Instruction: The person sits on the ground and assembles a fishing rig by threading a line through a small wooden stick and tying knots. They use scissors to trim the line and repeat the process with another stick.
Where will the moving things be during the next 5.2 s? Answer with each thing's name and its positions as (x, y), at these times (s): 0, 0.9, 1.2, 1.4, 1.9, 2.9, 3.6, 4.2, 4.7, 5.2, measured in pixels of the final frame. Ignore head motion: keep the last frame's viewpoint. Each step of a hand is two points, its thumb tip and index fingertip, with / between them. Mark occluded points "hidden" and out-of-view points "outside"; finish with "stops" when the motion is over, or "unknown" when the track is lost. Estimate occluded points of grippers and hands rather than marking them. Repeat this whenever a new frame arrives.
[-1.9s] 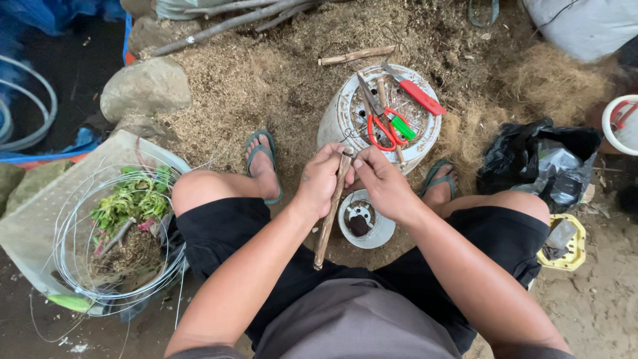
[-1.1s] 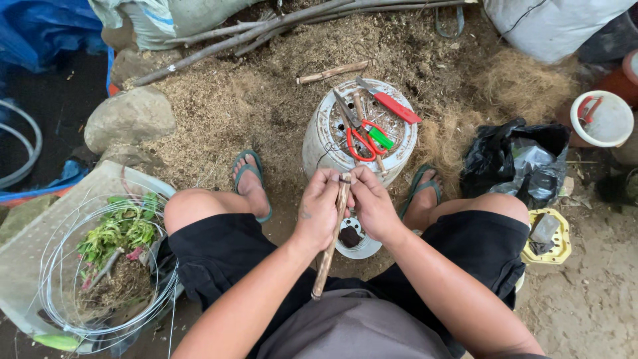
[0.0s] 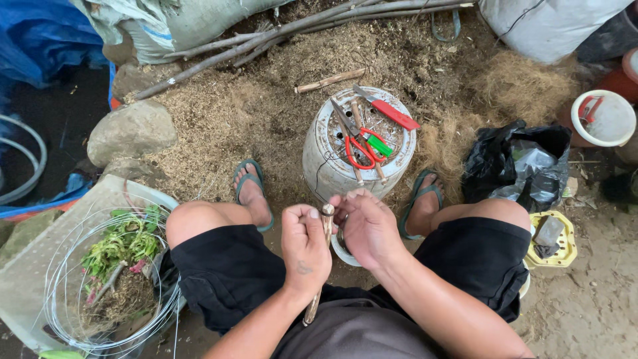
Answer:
wooden stick with black line: (320, 264) (332, 256) (352, 226) (343, 245) (309, 249) (308, 255) (302, 240) (337, 287) (335, 282) (348, 282)
left hand: (315, 211)/(316, 213) (338, 198)/(335, 199) (345, 182)/(342, 183) (337, 198)/(341, 202) (295, 205)/(301, 203) (282, 217)/(301, 219) (297, 228)/(301, 233) (349, 274)/(353, 294) (364, 279)/(363, 288) (345, 262)/(355, 277)
right hand: (355, 196)/(351, 199) (360, 184)/(358, 191) (368, 169)/(365, 175) (357, 187)/(356, 192) (307, 200)/(300, 199) (325, 216)/(329, 214) (324, 211)/(326, 213) (369, 268)/(371, 268) (363, 267)/(366, 266) (367, 260)/(369, 260)

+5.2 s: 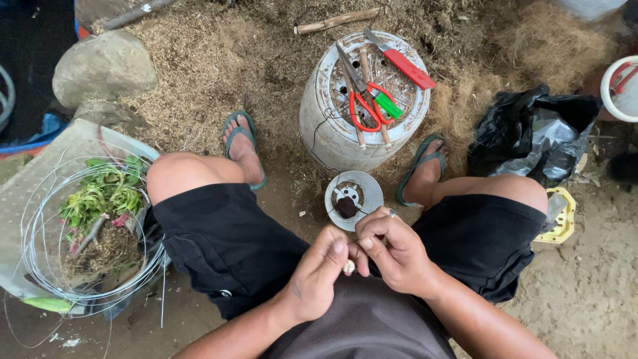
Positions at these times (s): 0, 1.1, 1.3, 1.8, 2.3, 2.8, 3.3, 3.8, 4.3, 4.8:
wooden stick with black line: (340, 261) (332, 281) (332, 281) (326, 274) (323, 266) (316, 267) (326, 270) (327, 269) (328, 265) (355, 143)
left hand: (338, 242)/(348, 257) (352, 285)/(350, 294) (362, 298)/(355, 306) (339, 274)/(340, 281) (328, 249)/(327, 255) (323, 258)/(323, 265) (336, 274)/(335, 282) (340, 275)/(338, 282) (338, 269)/(334, 274) (376, 172)/(389, 159)
right hand: (362, 240)/(364, 240) (358, 274)/(359, 276) (362, 283)/(362, 278) (363, 270)/(357, 268) (333, 265)/(336, 256) (326, 272)/(326, 266) (346, 279)/(346, 275) (348, 274)/(349, 268) (349, 280)/(346, 279) (390, 169)/(383, 174)

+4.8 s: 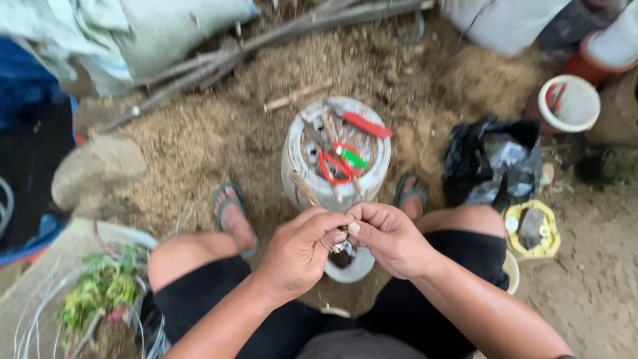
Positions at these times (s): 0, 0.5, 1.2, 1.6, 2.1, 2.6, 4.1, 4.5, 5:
wooden stick with black line: (317, 209) (329, 145) (319, 145) (312, 143) (268, 153) (272, 148) (284, 133) (287, 131) (303, 133)
left hand: (339, 233)/(347, 221) (332, 146)/(332, 147) (309, 124)/(311, 133) (297, 122)/(303, 126) (221, 99)/(223, 100) (224, 92)/(229, 97) (241, 98)/(244, 102) (252, 99)/(252, 107) (299, 106)/(302, 114)
right hand: (354, 226)/(350, 231) (351, 150)/(347, 153) (336, 148)/(330, 149) (335, 149)/(324, 147) (434, 101)/(438, 84) (455, 98)/(458, 88) (468, 85)/(470, 78) (457, 90)/(458, 82) (347, 139)/(349, 97)

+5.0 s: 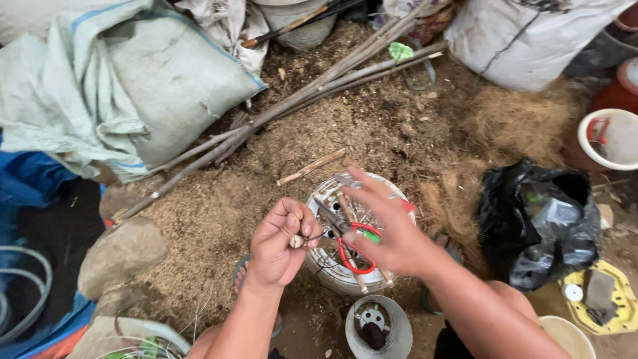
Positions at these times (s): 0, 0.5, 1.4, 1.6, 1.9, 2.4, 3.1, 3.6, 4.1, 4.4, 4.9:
wooden stick with black line: (299, 242) (328, 246) (346, 269) (352, 254) (352, 256) (348, 261) (363, 283) (365, 281) (363, 286) (361, 288) (359, 282)
left hand: (292, 214)/(298, 219) (318, 227)/(321, 230) (327, 250)/(328, 255) (331, 253)/(333, 260) (324, 243)/(325, 247) (327, 245)/(330, 252) (354, 265)/(356, 272) (366, 270)/(364, 272) (363, 262)/(371, 253) (370, 273)/(377, 251) (350, 278)/(347, 242)
right hand: (351, 238)/(348, 193) (349, 241)/(344, 238) (365, 230)/(366, 243) (371, 229)/(370, 244) (368, 222)/(371, 237) (358, 225)/(363, 239) (381, 279)/(370, 271) (369, 274)/(366, 270) (371, 290)/(366, 284) (373, 297)/(367, 289) (366, 270)/(369, 257)

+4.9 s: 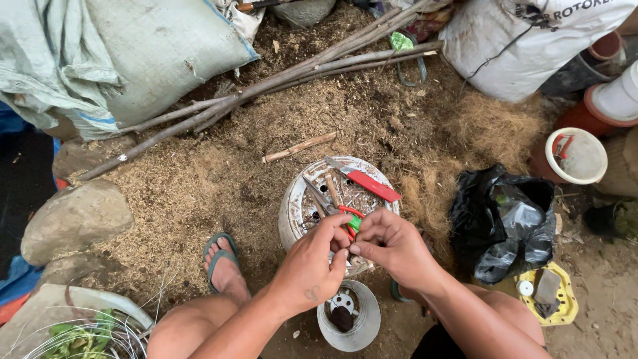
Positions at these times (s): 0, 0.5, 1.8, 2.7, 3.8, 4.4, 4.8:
wooden stick with black line: (352, 258) (350, 255) (356, 260) (367, 246) (257, 311) outside hidden
left hand: (344, 253)/(346, 217) (340, 246)/(338, 229) (327, 245)/(324, 252) (340, 263)/(337, 267) (234, 156)/(238, 165) (187, 161)/(218, 163) (209, 159)/(231, 158)
right hand: (358, 248)/(362, 235) (355, 244)/(352, 245) (405, 200)/(403, 224) (395, 200)/(398, 218) (482, 75)/(473, 19) outside outside

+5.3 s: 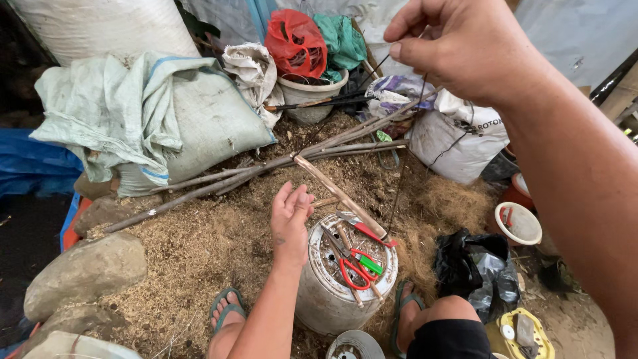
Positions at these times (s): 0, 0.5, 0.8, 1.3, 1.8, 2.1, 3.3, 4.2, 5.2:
wooden stick with black line: (340, 195) (334, 202) (332, 209) (314, 190) (305, 189) (309, 197) (303, 197) stops
red-handled scissors: (346, 256) (346, 256) (346, 256) (346, 256) (346, 256) (346, 256) (346, 256) (363, 249) (356, 239)
green lighter: (370, 264) (370, 264) (370, 264) (370, 264) (370, 264) (370, 264) (367, 257) (374, 258) (364, 247)
bare wooden stick: (348, 277) (348, 277) (348, 277) (348, 277) (348, 277) (348, 277) (348, 277) (348, 277) (312, 258)
left hand: (301, 196)/(291, 185) (315, 199)/(313, 191) (316, 200)/(317, 193) (242, 211)/(236, 202) (251, 201)/(249, 191) (255, 202)/(253, 194) (259, 199)/(263, 194) (259, 198)/(265, 207) (304, 216)/(293, 213)
right hand: (397, 51)/(397, 42) (367, 74)/(367, 64) (370, 78)/(371, 68) (343, 120)/(337, 112) (336, 157)/(332, 154) (334, 163)/(330, 160) (367, 271)/(368, 256) (371, 263)/(376, 248) (317, 278)/(315, 260)

